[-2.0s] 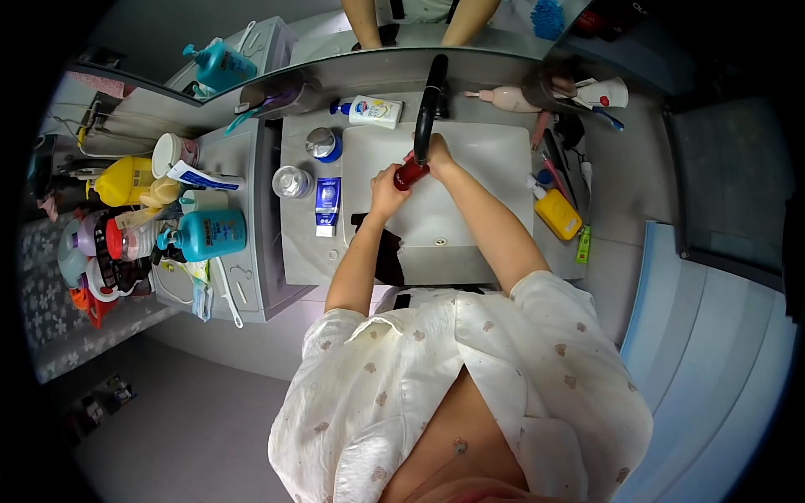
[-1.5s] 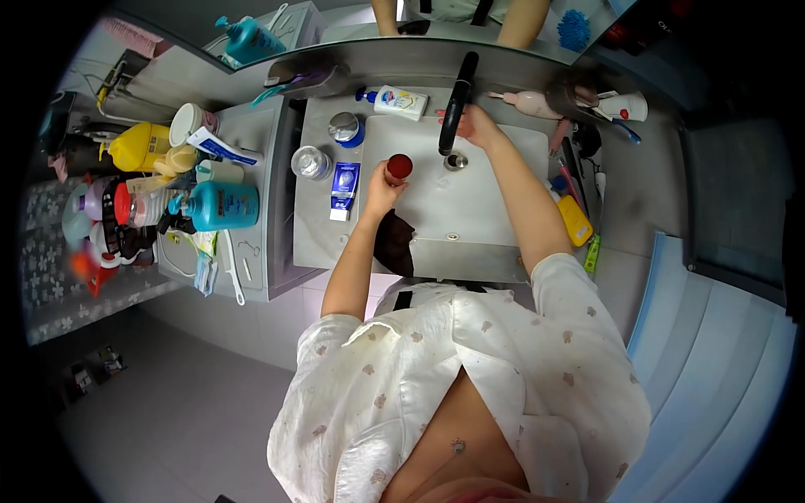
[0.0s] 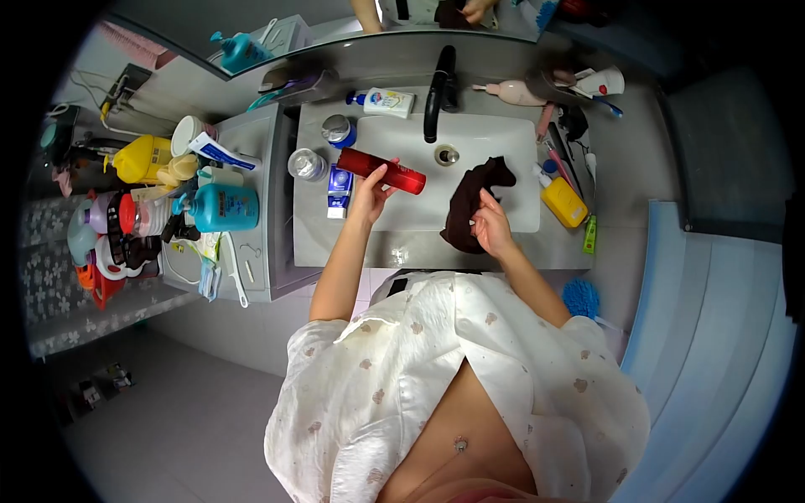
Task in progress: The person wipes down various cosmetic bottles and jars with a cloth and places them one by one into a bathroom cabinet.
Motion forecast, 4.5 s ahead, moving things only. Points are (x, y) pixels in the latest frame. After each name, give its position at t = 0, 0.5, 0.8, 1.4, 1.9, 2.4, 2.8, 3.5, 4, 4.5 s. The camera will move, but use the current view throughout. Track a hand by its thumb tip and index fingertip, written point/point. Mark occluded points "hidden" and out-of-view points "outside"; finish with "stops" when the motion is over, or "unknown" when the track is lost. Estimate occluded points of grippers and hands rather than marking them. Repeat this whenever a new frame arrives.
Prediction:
red cosmetic bottle: (381, 171) (419, 181) (415, 172) (433, 168) (461, 157) (481, 165) (485, 159) (507, 168) (523, 154) (481, 138)
dark brown cloth: (473, 201) (444, 203) (451, 212) (451, 210) (464, 211) (448, 228) (457, 225) (461, 218) (426, 198) (457, 185)
left hand: (380, 165)/(382, 160) (436, 183)/(431, 178) (424, 177)/(425, 167) (462, 204)/(461, 179) (472, 192)/(462, 165) (478, 206)/(478, 187) (477, 204)/(470, 180) (467, 216)/(468, 207) (408, 194)/(426, 180) (459, 180)/(445, 162)
right hand: (473, 208)/(467, 183) (442, 203)/(453, 184) (438, 188)/(434, 191) (445, 209)/(460, 180) (484, 172)/(477, 160) (466, 181)/(455, 165) (461, 172)/(474, 155) (509, 182)/(480, 164) (537, 143)/(521, 137) (479, 159)/(482, 148)

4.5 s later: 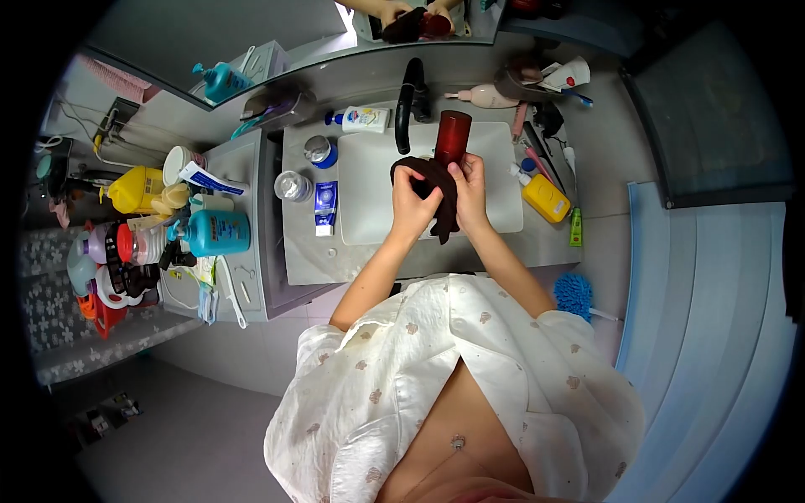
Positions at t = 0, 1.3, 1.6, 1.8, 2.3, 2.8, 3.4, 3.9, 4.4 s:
red cosmetic bottle: (450, 143) (410, 190) (400, 175) (403, 172) (399, 181) (400, 184) (400, 186) (395, 184) (412, 188)
dark brown cloth: (431, 191) (419, 187) (416, 182) (424, 198) (421, 196) (425, 200) (423, 187) (416, 194) (378, 169)
left hand: (433, 186)/(419, 170) (396, 186)/(390, 156) (389, 154)/(374, 149) (405, 157)/(377, 152) (402, 176)/(395, 165) (373, 169)/(408, 168) (387, 175)/(403, 163) (367, 178)/(390, 161) (378, 161)/(359, 152)
right hand: (449, 163)/(453, 153) (445, 190)/(427, 205) (428, 199)/(432, 171) (433, 197)/(433, 168) (459, 198)/(463, 188) (552, 465)/(540, 460) (559, 433)/(542, 447) (427, 195)/(423, 211) (428, 215)/(442, 194)

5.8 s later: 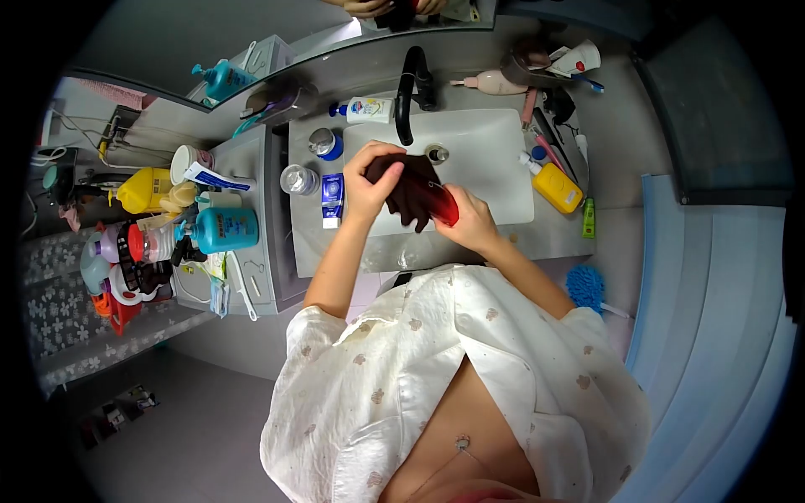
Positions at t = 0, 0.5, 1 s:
red cosmetic bottle: (424, 194) (417, 187) (422, 159)
dark brown cloth: (407, 186) (421, 189) (415, 207)
left hand: (397, 164)/(397, 152) (369, 151)/(418, 141) (398, 164)/(403, 187)
right hand: (435, 214)/(443, 186) (430, 217)/(425, 221) (431, 196)/(444, 182)

